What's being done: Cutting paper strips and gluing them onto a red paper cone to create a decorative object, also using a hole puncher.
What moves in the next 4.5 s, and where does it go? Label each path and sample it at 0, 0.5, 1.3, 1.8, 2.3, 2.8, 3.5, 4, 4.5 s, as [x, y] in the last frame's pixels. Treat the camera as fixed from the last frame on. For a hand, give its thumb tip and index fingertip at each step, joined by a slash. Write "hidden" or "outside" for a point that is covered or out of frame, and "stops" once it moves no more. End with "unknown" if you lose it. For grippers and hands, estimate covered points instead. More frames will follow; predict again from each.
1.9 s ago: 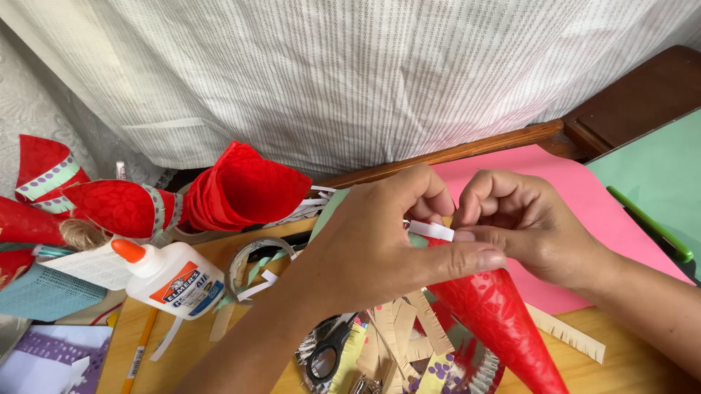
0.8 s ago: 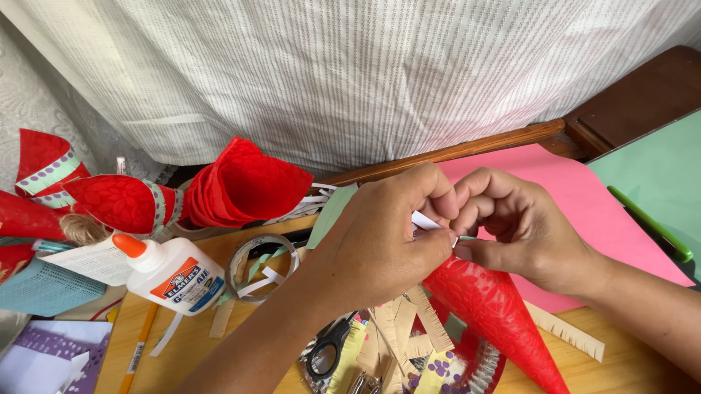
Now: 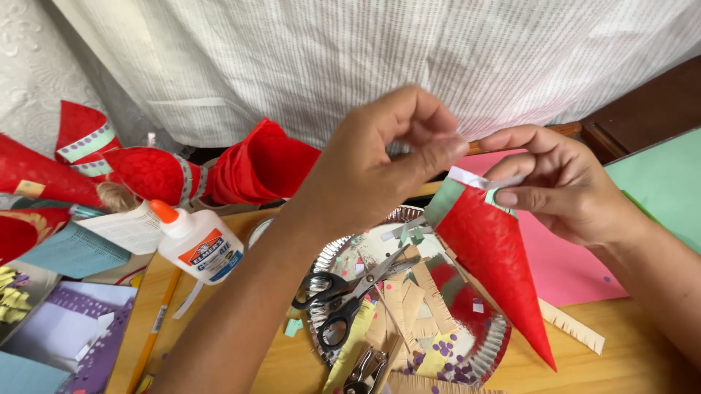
red paper cone with green fringe: [493, 252] [475, 256] [394, 268] [394, 268] [394, 268] [458, 299] [488, 271] [485, 266] [471, 270]
short white tape strip: [471, 178] [445, 185] [376, 216] [376, 216] [376, 216] [402, 205] [454, 187] [442, 196] [419, 203]
small green fringed paper piece: [292, 327] [292, 327] [292, 327] [292, 327] [298, 324] [328, 314] [377, 296] [371, 285] [377, 275]
pink hole-punched paper strip: hidden hidden outside [152, 381] stops
left hand: [461, 149]/[455, 141] [368, 86]/[380, 80] [316, 193]/[288, 197] [254, 235]/[208, 252] [297, 333]/[297, 318] [285, 320]/[286, 323] [378, 301]/[374, 295] [369, 290]/[384, 281] [371, 282]/[376, 274]
right hand: [504, 201]/[486, 148] [488, 197]/[474, 166] outside [311, 325]/[298, 330] [417, 276]/[393, 270] [426, 263]/[408, 256] [481, 199]/[468, 175] [490, 196]/[466, 181] [453, 230]/[441, 201]

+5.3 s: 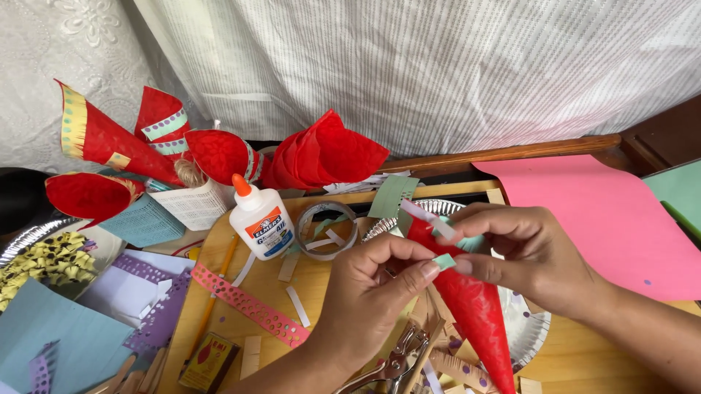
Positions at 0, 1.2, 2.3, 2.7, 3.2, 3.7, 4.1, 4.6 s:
red paper cone with green fringe: [471, 295] [468, 307] [469, 321] [471, 326] [472, 326] [473, 324] [469, 325] [476, 327]
short white tape strip: [424, 214] [418, 233] [414, 240] [415, 244] [414, 247] [406, 252] [404, 262] [406, 259]
small green fringed paper piece: [444, 262] [446, 270] [438, 285] [435, 292] [434, 293] [435, 292] [434, 295] [437, 283]
left hand: [437, 268]/[435, 263] [311, 256]/[303, 267] [406, 253]/[414, 250] [405, 256]/[408, 261] [402, 257]/[403, 269] [399, 246]/[405, 216] [406, 264]/[407, 275] [427, 285]/[418, 280]
right hand: [456, 267]/[442, 236] [453, 279]/[451, 270] [449, 292]/[444, 284] [450, 296]/[443, 287] [450, 295]/[441, 288] [447, 298]/[443, 290] [445, 302]/[436, 291] [442, 292]/[432, 285]

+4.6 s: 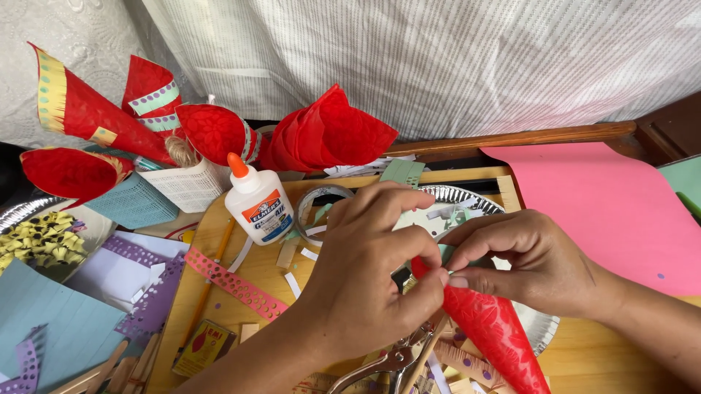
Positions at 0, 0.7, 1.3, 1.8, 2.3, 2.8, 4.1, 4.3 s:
red paper cone with green fringe: [487, 320] [481, 306] [494, 309] [496, 314] [497, 316] [493, 319] [473, 317] [485, 325]
short white tape strip: [416, 248] [419, 244] [420, 241] hidden hidden hidden [416, 255] [426, 265]
left hand: [440, 277]/[430, 271] [405, 240]/[410, 215] [405, 233]/[407, 220] [416, 238]/[412, 261] [416, 241]/[413, 262] [407, 246]/[406, 267] [415, 263]/[418, 242] [427, 271]/[430, 242]
right hand: [453, 283]/[442, 275] [462, 275]/[454, 264] [465, 275]/[460, 262] [464, 283]/[460, 270] [458, 286]/[454, 278] [458, 290]/[454, 279] [460, 228]/[442, 222] [438, 258]/[423, 268]

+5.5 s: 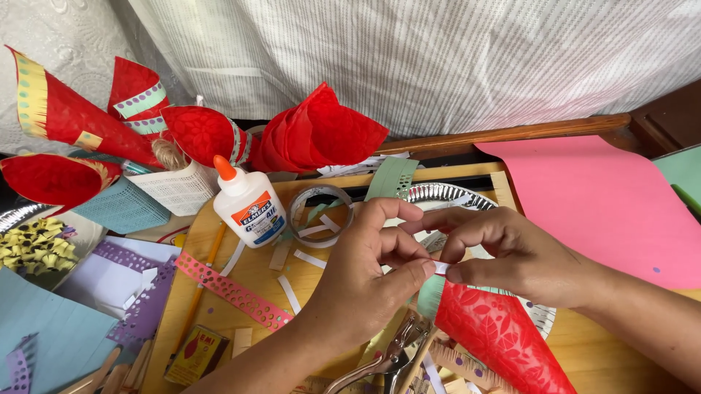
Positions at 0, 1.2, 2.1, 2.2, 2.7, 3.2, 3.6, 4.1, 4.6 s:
red paper cone with green fringe: [493, 328] [502, 326] [499, 328] [499, 331] [509, 342] [508, 339] [506, 330] [503, 318] [544, 293]
left hand: [432, 268]/[421, 220] [432, 270]/[419, 223] [440, 266]/[444, 268] [441, 268]/[444, 270] [452, 279]/[456, 280] [454, 282]/[461, 280] [452, 279]/[458, 278] [439, 262]/[444, 258] [397, 292]/[412, 284]
right hand: [445, 274]/[448, 281] [464, 273]/[449, 282] [467, 260]/[449, 257] [468, 263]/[449, 261] [458, 277]/[452, 278] [485, 263]/[473, 281] [498, 211]/[522, 222] [508, 282]/[539, 286] [551, 249]/[556, 254]

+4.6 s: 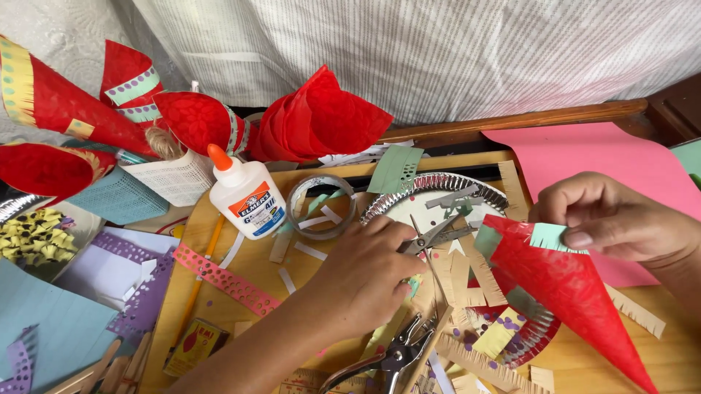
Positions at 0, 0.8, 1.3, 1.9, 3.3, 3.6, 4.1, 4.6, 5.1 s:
red paper cone with green fringe: [559, 287] [534, 278] [533, 286] [532, 288] [511, 321] [516, 318] [515, 324] stops
small green fringed paper piece: [413, 287] hidden hidden hidden [476, 276] [478, 278] [467, 277] [474, 277] [475, 279]
left hand: [404, 283]/[419, 275] [396, 260]/[392, 278] [400, 270]/[388, 274] [390, 267]/[399, 277] [475, 290]/[472, 281] [463, 295]/[473, 268] [467, 292]/[460, 290] [472, 304]/[469, 284] [471, 262]/[482, 270]
right hand: [569, 241]/[572, 246] [545, 230]/[546, 231] [538, 241]/[533, 236] [533, 242]/[530, 229] [490, 289]/[480, 275] [495, 283]/[486, 274] [485, 289]/[476, 274] [488, 287]/[473, 274] [481, 288]/[465, 283]

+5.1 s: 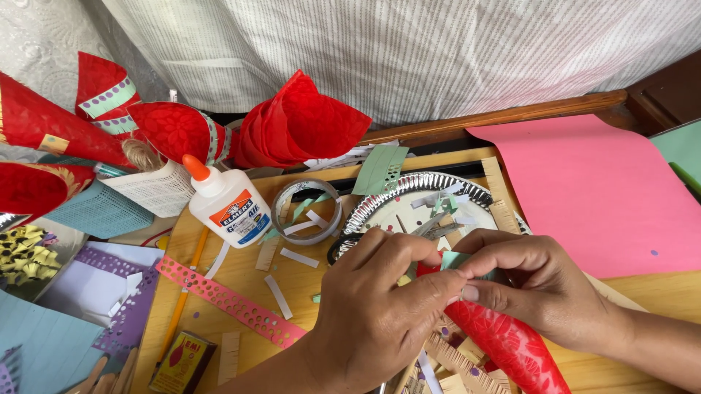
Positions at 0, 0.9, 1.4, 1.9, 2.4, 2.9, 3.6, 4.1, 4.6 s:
small green fringed paper piece: [458, 282] [459, 286] [444, 285] [428, 282] [436, 301] [435, 301] [434, 301] [446, 313] [449, 315]
left hand: [448, 267]/[459, 275] [448, 276]/[446, 286] [432, 277]/[429, 278] [414, 275]/[415, 278] [416, 297]/[420, 299] [454, 300]/[436, 325] [426, 292]/[423, 299] [442, 303]/[438, 308] [444, 305]/[439, 310]
right hand: [463, 291]/[447, 286] [471, 292]/[456, 283] [472, 292]/[465, 284] [468, 301]/[461, 268] [474, 289]/[470, 244] [478, 285]/[461, 250] [481, 279]/[461, 260] [469, 291]/[463, 261] [479, 277]/[471, 275]

